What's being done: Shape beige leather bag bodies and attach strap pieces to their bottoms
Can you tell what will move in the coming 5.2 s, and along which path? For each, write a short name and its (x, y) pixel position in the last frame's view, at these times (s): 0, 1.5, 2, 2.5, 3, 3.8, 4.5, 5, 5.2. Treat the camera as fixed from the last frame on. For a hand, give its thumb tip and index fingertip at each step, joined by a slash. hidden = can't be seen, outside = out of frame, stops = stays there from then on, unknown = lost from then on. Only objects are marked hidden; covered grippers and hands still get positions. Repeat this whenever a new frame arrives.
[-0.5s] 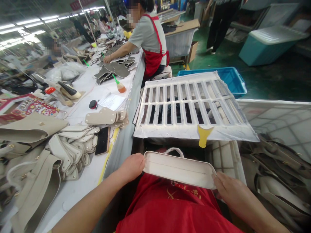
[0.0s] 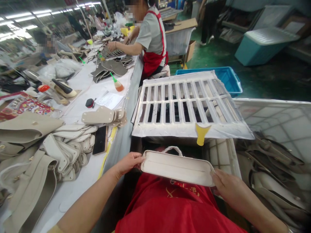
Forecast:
beige leather bag body: (177, 168) (169, 168) (168, 167) (169, 166) (169, 167) (173, 166) (171, 165) (181, 171) (179, 171)
left hand: (146, 158)/(143, 163) (202, 201)/(206, 180) (203, 203)/(206, 181) (206, 206)/(205, 180) (205, 204)/(206, 179) (200, 209)/(207, 178) (147, 157)/(142, 157) (194, 161)/(199, 159) (190, 161)/(195, 162)
right hand: (214, 175)/(214, 183) (213, 173)/(216, 183) (214, 172)/(216, 183) (214, 172)/(216, 184) (213, 172)/(216, 181) (205, 170)/(215, 179) (206, 171)/(216, 177) (209, 163)/(205, 161) (208, 164)/(203, 164)

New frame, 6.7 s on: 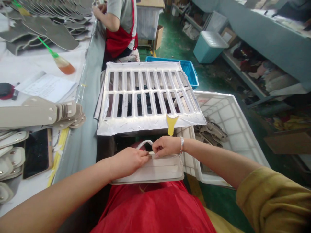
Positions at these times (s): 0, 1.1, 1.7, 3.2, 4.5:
beige leather bag body: (147, 170) (146, 167) (144, 175) (145, 171) (145, 163)
left hand: (143, 161)/(151, 159) (117, 163)/(126, 158) (158, 191)/(162, 181) (161, 186)/(162, 183) (144, 176)/(142, 178)
right hand: (157, 158)/(159, 155) (141, 158)/(145, 154) (176, 190)/(174, 181) (173, 180)/(181, 179) (159, 171)/(155, 179)

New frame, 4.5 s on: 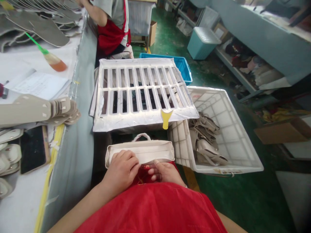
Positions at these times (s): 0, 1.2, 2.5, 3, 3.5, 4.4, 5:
beige leather bag body: (140, 153) (138, 152) (140, 153) (140, 158) (143, 158) (147, 159) (142, 159)
yellow plastic scraper: (166, 118) (166, 118) (166, 118) (166, 118) (172, 120) (176, 151) (181, 151)
left hand: (139, 163)/(138, 166) (115, 162)/(115, 165) (109, 165)/(108, 167) (159, 168)/(159, 145) (169, 166)/(167, 142) (172, 151)/(176, 146) (175, 142)/(170, 147)
right hand: (154, 159)/(150, 167) (134, 157)/(132, 167) (107, 173)/(112, 175) unknown

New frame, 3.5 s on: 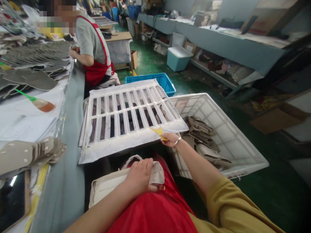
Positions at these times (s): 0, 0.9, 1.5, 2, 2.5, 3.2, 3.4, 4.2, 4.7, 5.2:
beige leather bag body: (127, 184) (127, 186) (124, 186) (125, 187) (125, 187) (124, 189) (123, 189) (128, 185) (124, 188) (123, 190)
yellow plastic scraper: (160, 133) (167, 166) (171, 165) (170, 164) (170, 162) (169, 168) (169, 167) (149, 144) (174, 171) (171, 176)
left hand: (156, 188)/(152, 160) (151, 171)/(157, 163) (154, 161)/(155, 165) (150, 156)/(150, 168) (148, 163)/(146, 171) (148, 162)/(147, 171) (147, 164)/(148, 170) (128, 203)/(123, 169) (157, 189)/(151, 163) (155, 182)/(154, 162)
right hand: (161, 135)/(161, 136) (168, 164)/(172, 166) (153, 155)/(159, 160) (150, 157)/(157, 160) (149, 158)/(155, 160) (148, 159)/(154, 162) (146, 160)/(153, 163) (132, 153)/(135, 151) (162, 167)/(169, 170) (157, 167)/(163, 171)

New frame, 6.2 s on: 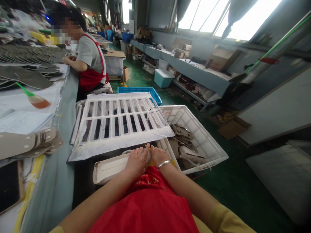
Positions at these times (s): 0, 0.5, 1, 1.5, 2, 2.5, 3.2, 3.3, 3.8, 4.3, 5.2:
beige leather bag body: (121, 167) (121, 167) (125, 166) (125, 166) (125, 164) (121, 165) (127, 160) (127, 159) (130, 159) (126, 162) (120, 165)
yellow plastic scraper: (159, 161) (153, 157) (163, 146) (158, 141) (147, 138) (112, 151) (98, 147) (99, 146) (112, 149) (125, 148) (87, 149)
left hand: (144, 166)/(147, 145) (145, 170)/(142, 147) (150, 170)/(147, 150) (150, 169)/(148, 150) (138, 171)/(134, 154) (73, 167)/(95, 159) (89, 162)/(101, 165) (90, 162)/(102, 164) (100, 160)/(105, 163) (95, 165)/(105, 162) (95, 163)/(103, 159)
right hand: (152, 147)/(154, 154) (146, 144)/(149, 149) (168, 131)/(159, 140) (156, 127)/(149, 138) (142, 124)/(138, 137) (91, 155)/(103, 153) (88, 165)/(93, 162) (87, 165)/(94, 162) (95, 161)/(101, 159) (105, 154)/(115, 154) (80, 134)/(78, 152)

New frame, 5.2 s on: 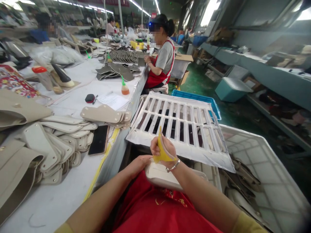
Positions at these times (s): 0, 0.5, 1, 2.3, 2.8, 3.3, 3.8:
beige leather bag body: (175, 177) (176, 175) (176, 178) (180, 177) (183, 177) (181, 176) (180, 176)
yellow plastic scraper: (163, 150) (158, 158) (175, 161) (140, 191) (144, 189) (143, 188) (152, 183)
left hand: (154, 160)/(158, 159) (155, 158)/(156, 158) (144, 163)/(147, 159) (148, 157)/(154, 155) (155, 158)/(158, 159) (165, 165)/(165, 159) (174, 163)/(169, 153)
right hand: (161, 132)/(155, 148) (159, 138)/(150, 153) (175, 148)/(167, 153) (148, 180)/(145, 183) (152, 180)/(147, 183) (152, 179)/(148, 182) (156, 181)/(150, 181)

